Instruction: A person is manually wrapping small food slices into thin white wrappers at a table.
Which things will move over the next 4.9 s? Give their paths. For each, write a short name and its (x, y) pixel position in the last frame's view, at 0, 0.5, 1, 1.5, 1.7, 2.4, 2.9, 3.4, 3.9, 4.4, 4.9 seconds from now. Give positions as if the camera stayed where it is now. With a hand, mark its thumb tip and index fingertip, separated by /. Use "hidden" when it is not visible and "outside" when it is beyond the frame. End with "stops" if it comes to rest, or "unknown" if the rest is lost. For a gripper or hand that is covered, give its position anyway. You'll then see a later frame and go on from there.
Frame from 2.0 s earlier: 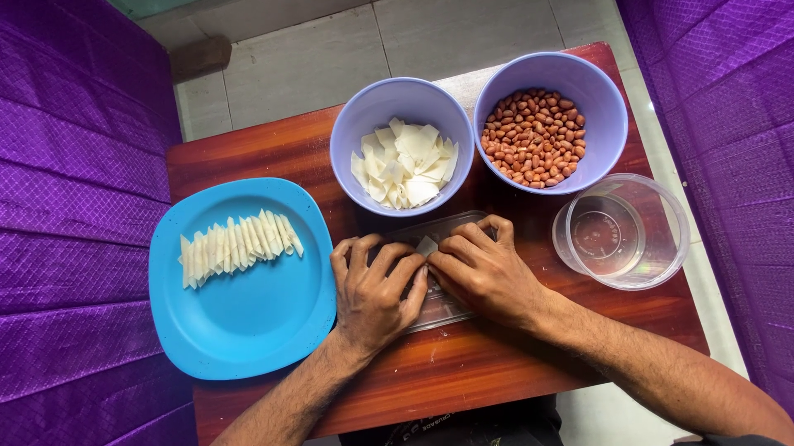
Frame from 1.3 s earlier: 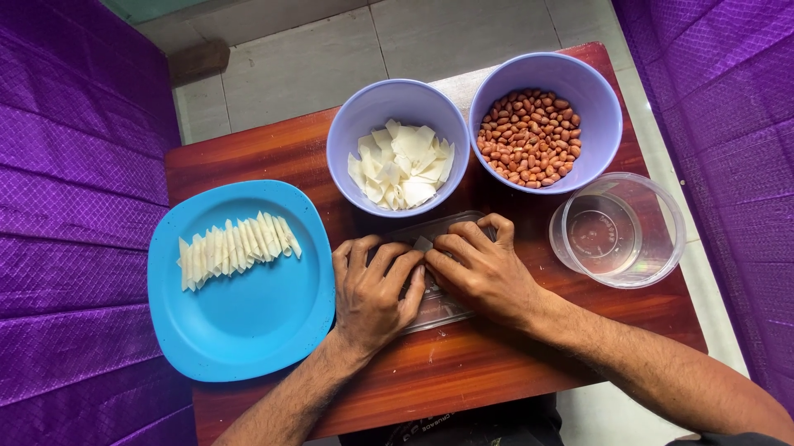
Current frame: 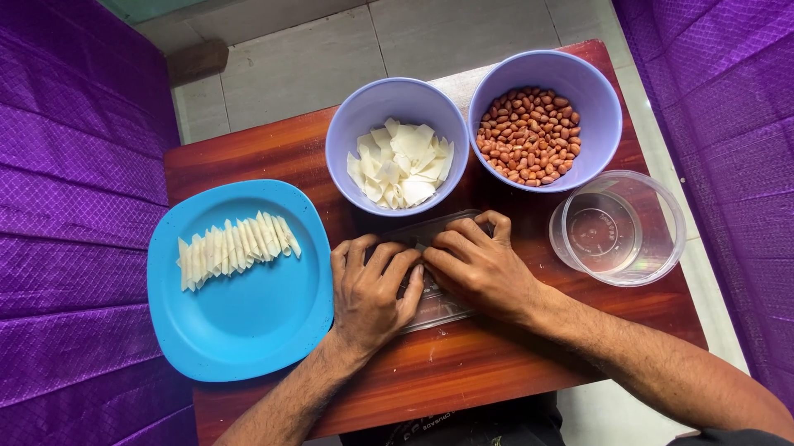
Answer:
rolled white wrapper: (421, 250) (418, 255) (419, 256) hidden hidden hidden (418, 263) (422, 269) (414, 277) (419, 287) (423, 287)
left hand: (418, 265)/(418, 258) (419, 269)/(418, 266) (420, 271)/(419, 267) (418, 272)/(417, 264) (421, 271)/(419, 265) (414, 266)/(413, 265) (424, 272)/(419, 257) (428, 284)/(428, 272) (410, 282)/(416, 276) (416, 290)/(421, 289) (419, 290)/(427, 294)
right hand: (432, 258)/(426, 255) (430, 263)/(428, 261) (430, 263)/(428, 261) (431, 265)/(427, 262) (433, 265)/(425, 261) (431, 261)/(422, 257) (428, 260)/(427, 256) (433, 267)/(434, 264) (436, 286)/(435, 260) (539, 308)/(578, 235) (587, 273)/(612, 241)

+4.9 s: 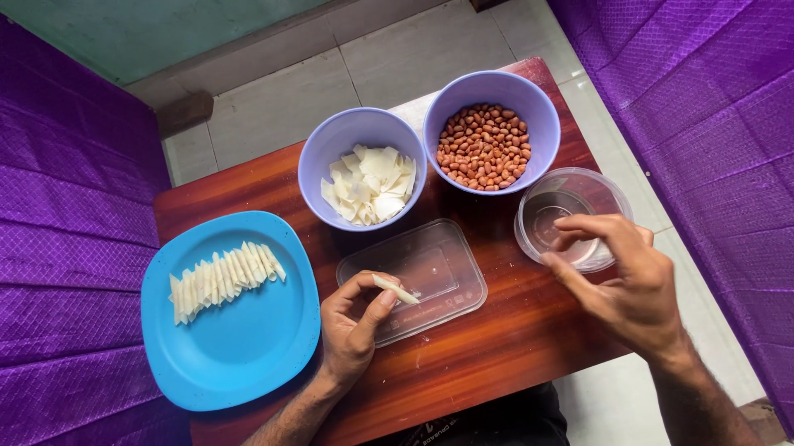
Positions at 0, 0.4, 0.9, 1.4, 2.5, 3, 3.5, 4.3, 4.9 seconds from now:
right hand: (544, 261)/(558, 229) (450, 292)/(450, 285) (419, 294)/(409, 293) (419, 290)/(409, 291) (422, 282)/(415, 268) (424, 295)/(410, 290) (428, 284)/(417, 278) (425, 274)/(413, 270) (420, 274)/(408, 257)

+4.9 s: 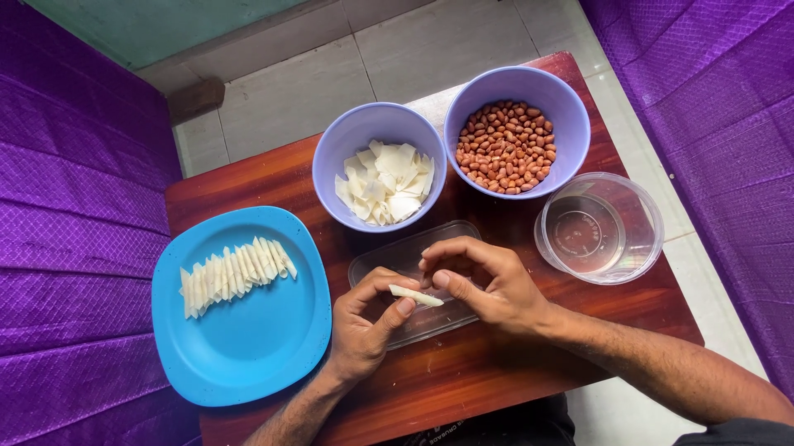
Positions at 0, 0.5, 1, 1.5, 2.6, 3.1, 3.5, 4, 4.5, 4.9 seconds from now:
rolled white wrapper: (416, 295) (421, 299) (420, 300) (420, 303) (419, 298) (417, 300) (418, 298) (425, 291) (404, 315) (287, 269)
left hand: (413, 299)/(419, 287) (433, 314)/(422, 285) (426, 307)/(410, 276) (435, 307)/(417, 280) (428, 299)/(416, 285) (430, 302)/(416, 282) (424, 298)/(411, 283) (428, 305)/(422, 296) (384, 352)/(382, 354) (264, 303)/(258, 301)
right hand: (439, 278)/(426, 259) (430, 301)/(424, 260) (432, 300)/(422, 259) (431, 306)/(421, 257) (431, 297)/(419, 257) (429, 295)/(419, 254) (429, 299)/(418, 256) (428, 289)/(416, 249) (407, 316)/(395, 291) (293, 279)/(269, 273)

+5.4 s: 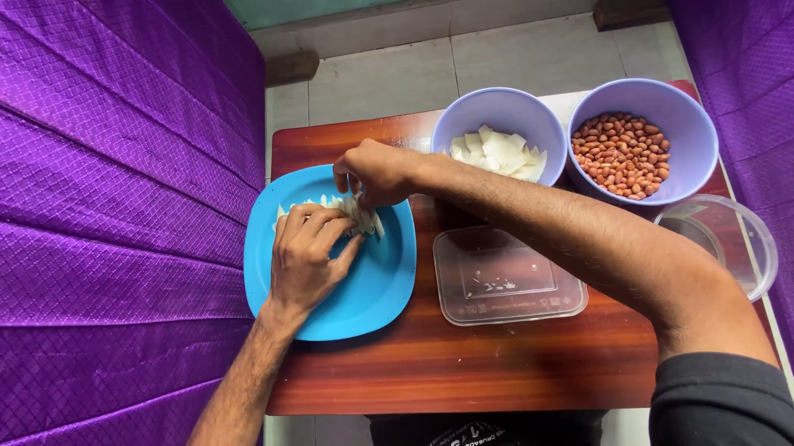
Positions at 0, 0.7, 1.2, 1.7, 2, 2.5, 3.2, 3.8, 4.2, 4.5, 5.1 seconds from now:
thin white wrapper sheet: hidden hidden hidden hidden hidden hidden (462, 156) (481, 148) (506, 134) (507, 139) (521, 141)
left hand: (360, 230)/(354, 224) (387, 238)/(381, 211) (385, 228)/(380, 207) (472, 180)/(472, 161) (476, 184)/(474, 161) (465, 184)/(472, 170) (455, 159)/(467, 141) (473, 151)/(484, 112) (493, 154)/(496, 115) (492, 142)/(488, 139) (496, 151)/(486, 138)
right hand: (362, 201)/(344, 194) (373, 161)/(360, 156) (504, 167)/(478, 148) (516, 154)/(511, 145) (534, 144)/(519, 137) (539, 152)/(524, 145) (491, 205)/(475, 178) (508, 150)/(500, 146) (538, 123)/(510, 110) (522, 139)/(516, 144) (538, 133)/(536, 130)

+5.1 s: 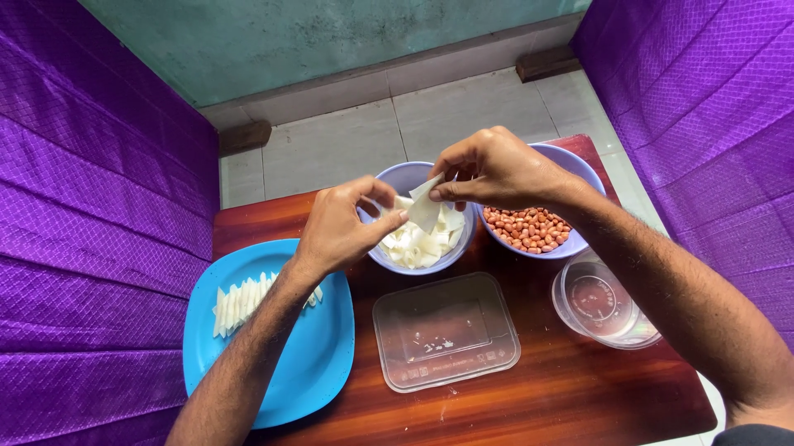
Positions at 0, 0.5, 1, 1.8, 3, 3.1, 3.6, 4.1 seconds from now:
thin white wrapper sheet: (423, 204) (426, 189) (432, 216) (450, 292) (440, 319) stops
left hand: (404, 215)/(396, 203) (417, 203)/(413, 191) (425, 224)/(421, 210) (437, 313)/(438, 281) (436, 325)/(419, 298) (433, 324)/(415, 302) (440, 333)/(430, 306) (442, 332)/(441, 317)
right hand: (437, 197)/(436, 193) (425, 189)/(429, 199) (434, 216)/(438, 230) (474, 305)/(458, 295) (446, 326)/(447, 320) stops

